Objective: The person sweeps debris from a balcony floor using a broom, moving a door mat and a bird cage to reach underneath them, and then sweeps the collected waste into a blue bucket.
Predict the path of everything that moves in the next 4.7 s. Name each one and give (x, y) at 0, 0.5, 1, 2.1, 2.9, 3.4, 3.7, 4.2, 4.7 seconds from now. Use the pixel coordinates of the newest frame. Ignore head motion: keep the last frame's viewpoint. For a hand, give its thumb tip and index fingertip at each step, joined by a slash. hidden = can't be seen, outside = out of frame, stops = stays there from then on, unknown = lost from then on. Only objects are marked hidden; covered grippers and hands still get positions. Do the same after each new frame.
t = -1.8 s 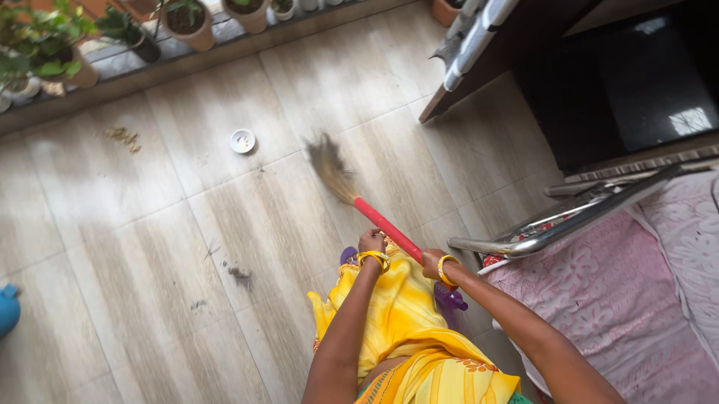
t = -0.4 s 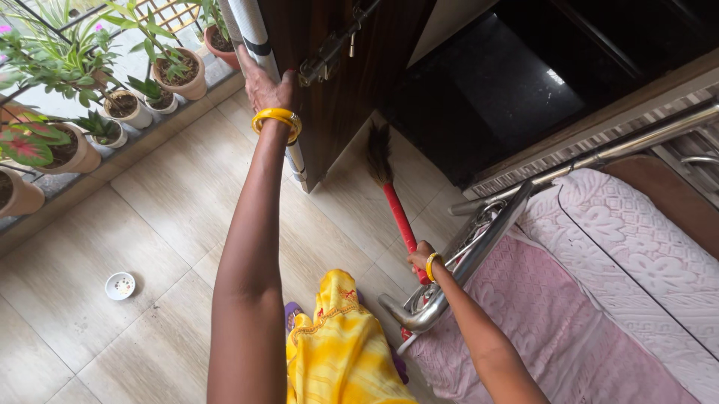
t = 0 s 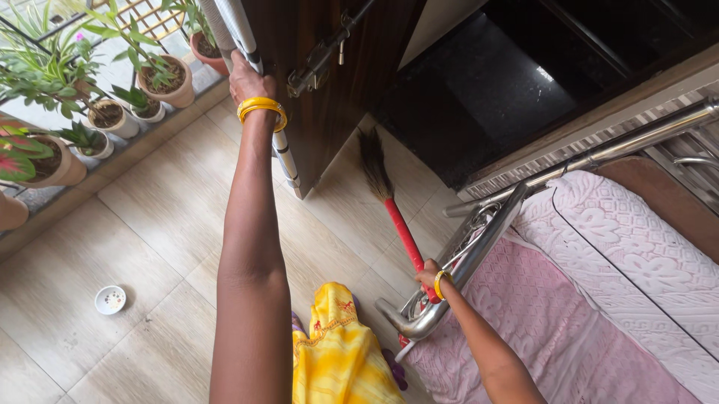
grass broom with red handle: (393, 209) (400, 225) (385, 275) (303, 248) (298, 214) (299, 190) (316, 187) (324, 125) (313, 81)
dark wooden door: (331, 79) (351, 104) (367, 126) (413, 140) stops
grey, black and white patterned curtain: (245, 45) (296, 77) (344, 116) (389, 94) (389, 94) (389, 94) (421, 56) (452, 33) (429, 11)
left hand: (262, 73)/(245, 61) (313, 103)/(297, 86) (322, 145)/(328, 136) (289, 311)/(294, 304) (312, 265)/(316, 258) (313, 232)/(285, 204) (354, 156)/(291, 111) (391, 128)/(396, 104) (377, 100)/(384, 93)
right hand: (412, 276)/(417, 274) (410, 291)/(415, 291) (372, 330)/(376, 331) (304, 315)/(309, 313) (331, 279)/(332, 275) (321, 270)/(324, 264) (310, 231)/(314, 226) (331, 191)/(336, 190) (324, 146)/(330, 142)

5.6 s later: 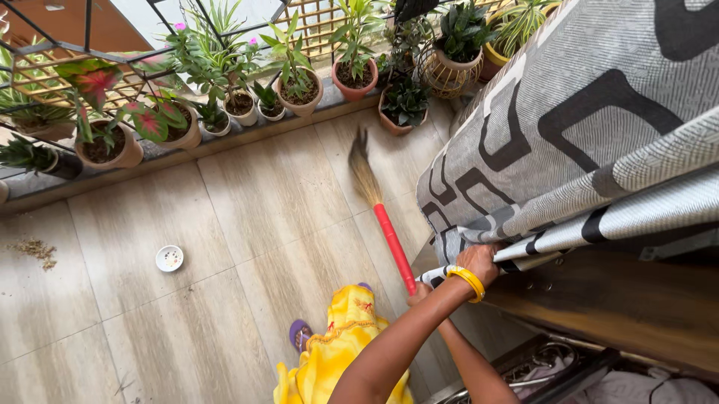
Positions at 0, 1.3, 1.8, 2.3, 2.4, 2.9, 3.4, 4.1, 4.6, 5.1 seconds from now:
grass broom with red handle: (381, 213) (334, 199) (295, 223) (306, 282) (283, 302) (289, 314) (280, 342) (289, 327) (372, 274) (273, 286)
grey, black and white patterned curtain: (573, 146) (534, 141) (511, 169) (479, 168) stops
left hand: (492, 260)/(504, 251) (434, 247)/(443, 236) (396, 272)/(393, 253) (333, 355)/(332, 343) (321, 378)/(322, 366) outside outside/(311, 392) (329, 385)/(329, 372) (336, 377)/(336, 364) (321, 377)/(321, 362)
right hand: (410, 299)/(414, 296) (369, 264)/(371, 261) (373, 286)/(374, 281) (334, 353)/(339, 346) (318, 369)/(326, 360) (320, 403)/(324, 394) outside (353, 395)/(353, 384) (369, 343)/(373, 341) (312, 341)/(315, 334)

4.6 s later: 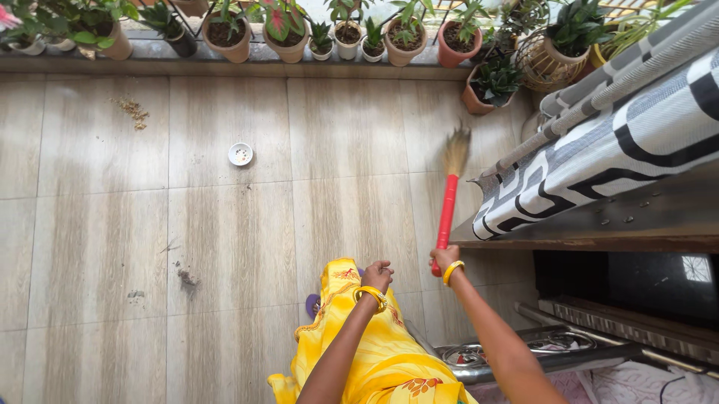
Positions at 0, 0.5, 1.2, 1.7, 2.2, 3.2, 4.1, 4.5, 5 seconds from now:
grass broom with red handle: (451, 191) (359, 175) (292, 224) (216, 253) (224, 253) (241, 213) (267, 184) (249, 193) (273, 179)
small white bowl: (239, 154) (239, 154) (239, 154) (239, 154) (239, 154) (239, 154) (239, 154) (218, 124) (241, 104)
left hand: (388, 268)/(389, 260) (377, 262)/(378, 253) (313, 293)/(315, 283) (254, 336)/(256, 326) (237, 333)/(239, 324) (256, 317)/(257, 310) (255, 314)/(255, 307) (249, 316)/(249, 309) (249, 319)/(250, 313)
right hand: (427, 249)/(431, 249) (377, 232)/(380, 229) (313, 280)/(318, 279) (269, 340)/(273, 332) (263, 327)/(266, 320) (274, 293)/(277, 284) (290, 271)/(293, 266) (274, 265)/(278, 261) (288, 253)/(291, 251)

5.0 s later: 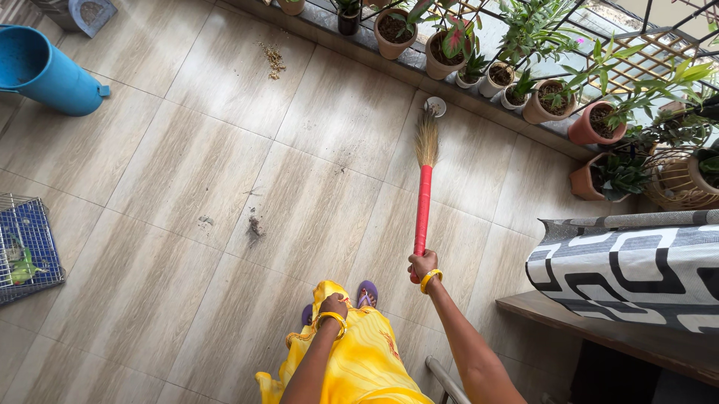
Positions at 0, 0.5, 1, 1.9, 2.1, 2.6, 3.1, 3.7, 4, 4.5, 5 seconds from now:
grass broom with red handle: (425, 183) (451, 199) (376, 170) (345, 149) (364, 168) (317, 212) (318, 207) (263, 209) (299, 223) (381, 234) (458, 316)
left hand: (345, 297)/(344, 292) (395, 290)/(395, 282) (397, 289)/(398, 282) (392, 274)/(393, 268) (378, 258)/(373, 257) (341, 277)/(331, 275) (307, 283)/(315, 282) (263, 305)/(270, 301) (289, 299)/(294, 295) (371, 311)/(373, 305) (396, 338)/(399, 331)
right hand: (409, 255)/(411, 254) (427, 269)/(429, 268) (385, 232)/(389, 232) (376, 212)/(378, 208) (375, 245)/(378, 242) (329, 264)/(334, 265) (319, 280)/(323, 280) (272, 276)/(276, 278) (303, 298)/(310, 299) (384, 325)/(390, 316) (418, 344)/(423, 346)

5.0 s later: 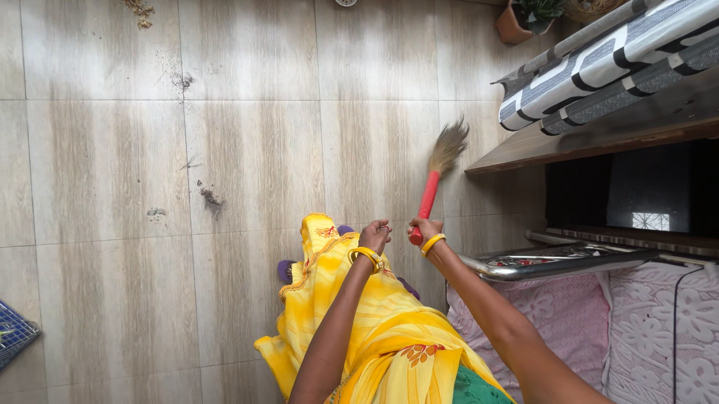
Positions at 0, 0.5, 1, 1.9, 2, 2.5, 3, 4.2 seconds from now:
grass broom with red handle: (433, 182) (296, 183) (350, 223) (256, 213) (259, 216) (269, 252) (236, 307) (201, 180)
left hand: (386, 226)/(386, 219) (297, 248)/(298, 239) (267, 280)/(272, 270) (272, 291)/(269, 284) (273, 298)/(272, 291) (290, 306)/(290, 299) (244, 341)/(248, 333) (240, 240)/(239, 232)
right hand: (407, 223)/(411, 222) (311, 254)/(316, 251) (313, 298)/(320, 294) (280, 298)/(284, 291) (286, 307)/(289, 300) (294, 318)/(298, 316) (245, 363)/(251, 361) (245, 227)/(251, 225)

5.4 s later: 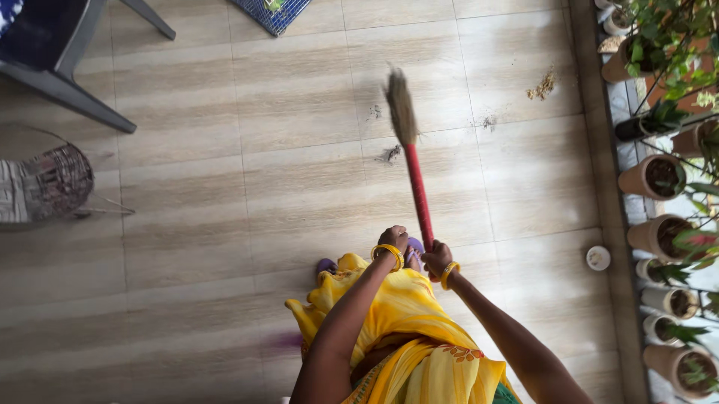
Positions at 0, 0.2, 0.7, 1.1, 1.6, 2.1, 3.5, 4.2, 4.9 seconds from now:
grass broom with red handle: (412, 163) (395, 175) (436, 157) (413, 207) (384, 295) (452, 218) (384, 272) (456, 190) (505, 192)
left hand: (405, 232)/(405, 230) (432, 228)/(430, 228) (445, 226)/(440, 222) (444, 269)/(436, 264) (450, 312)/(432, 314) (483, 284)/(467, 286) (474, 306)/(457, 314) (485, 285)/(470, 285) (541, 272)/(524, 269)
right hand: (422, 255)/(424, 251) (432, 252)/(433, 248) (449, 210)/(452, 211) (455, 268)/(455, 266) (447, 321)/(450, 316) (491, 256)/(496, 255) (448, 292)/(448, 285) (485, 257)/(489, 256) (541, 251)/(542, 251)

